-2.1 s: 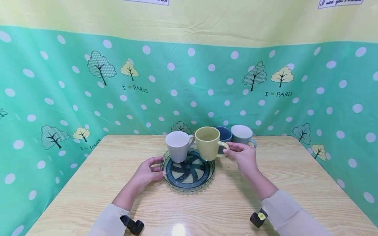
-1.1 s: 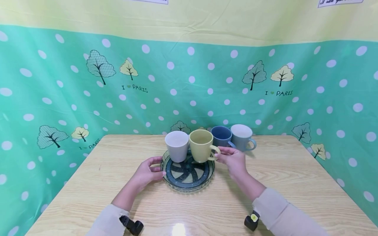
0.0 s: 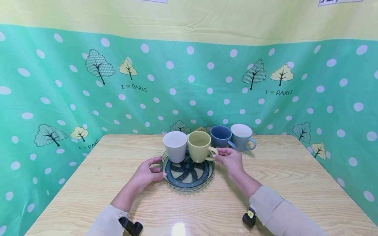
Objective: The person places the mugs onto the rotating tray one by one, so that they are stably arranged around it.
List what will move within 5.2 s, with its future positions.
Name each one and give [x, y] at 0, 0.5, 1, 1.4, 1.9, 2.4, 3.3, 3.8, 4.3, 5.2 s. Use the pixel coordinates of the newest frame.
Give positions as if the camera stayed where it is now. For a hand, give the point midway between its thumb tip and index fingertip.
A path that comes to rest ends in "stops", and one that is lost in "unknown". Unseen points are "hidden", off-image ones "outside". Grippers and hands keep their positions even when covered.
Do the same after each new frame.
right hand: [214, 153] [213, 153] [213, 152] [213, 152] [213, 150] [221, 149] [230, 147] [238, 146] [246, 144] [259, 142]

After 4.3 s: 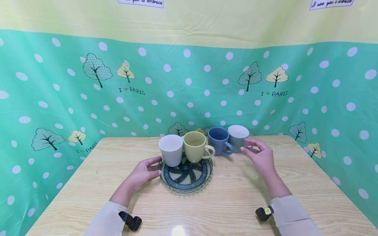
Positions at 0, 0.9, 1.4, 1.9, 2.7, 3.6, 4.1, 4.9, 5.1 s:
gray-green mug with white interior: [237, 138] [237, 138] [237, 138] [237, 138] [238, 139] [238, 139] [240, 136] [243, 135] [244, 135]
right hand: [243, 144] [256, 143] [254, 143] [251, 144] [249, 143] [248, 143] [251, 141] [256, 140] [257, 140]

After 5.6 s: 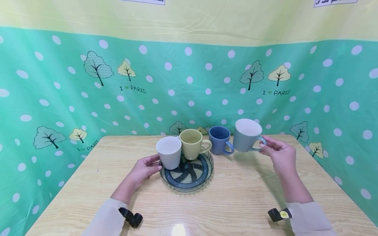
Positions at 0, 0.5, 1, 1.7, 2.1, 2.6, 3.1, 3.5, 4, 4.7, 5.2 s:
gray-green mug with white interior: [246, 136] [243, 137] [237, 139] [234, 141] [230, 142] [225, 143] [222, 142] [218, 144] [213, 144] [205, 148] [204, 151]
right hand: [260, 141] [259, 143] [253, 145] [250, 147] [246, 147] [241, 148] [237, 148] [232, 149] [226, 150] [217, 154] [215, 158]

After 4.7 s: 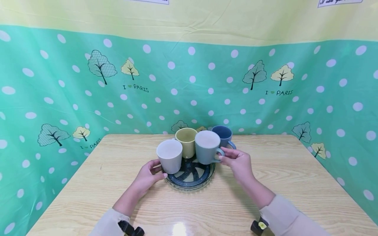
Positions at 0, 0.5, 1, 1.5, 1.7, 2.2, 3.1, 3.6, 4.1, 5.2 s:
gray-green mug with white interior: [207, 147] [206, 150] [205, 151] [206, 151] [206, 151] [206, 150] [203, 148] [199, 146] stops
white mug: [169, 156] [170, 157] [170, 158] [170, 159] [170, 159] [170, 159] [171, 161] [172, 163] stops
right hand: [219, 153] [217, 157] [215, 158] [215, 157] [216, 156] [215, 156] [215, 152] [219, 150] [228, 150] [237, 145]

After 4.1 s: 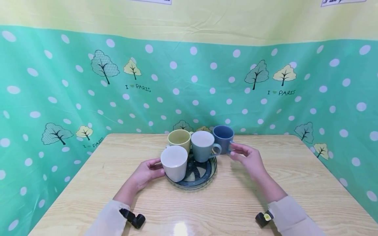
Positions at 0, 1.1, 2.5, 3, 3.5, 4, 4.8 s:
dark blue mug: [223, 139] [223, 139] [223, 139] [223, 139] [224, 141] [227, 142] [230, 142]
right hand: [230, 150] [238, 145] [232, 146] [232, 147] [234, 149] [236, 150] [241, 150]

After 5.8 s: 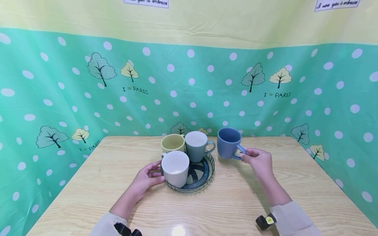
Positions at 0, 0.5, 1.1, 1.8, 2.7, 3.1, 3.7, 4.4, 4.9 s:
dark blue mug: [228, 144] [227, 143] [226, 144] [222, 146] [210, 150] [206, 154] [203, 159] stops
white mug: [175, 169] [175, 169] [175, 169] [177, 169] [178, 170] [179, 170] [179, 170] [182, 170] [183, 170]
right hand: [241, 153] [241, 153] [241, 154] [236, 156] [223, 162] [219, 166] [214, 171] [208, 174] [205, 175]

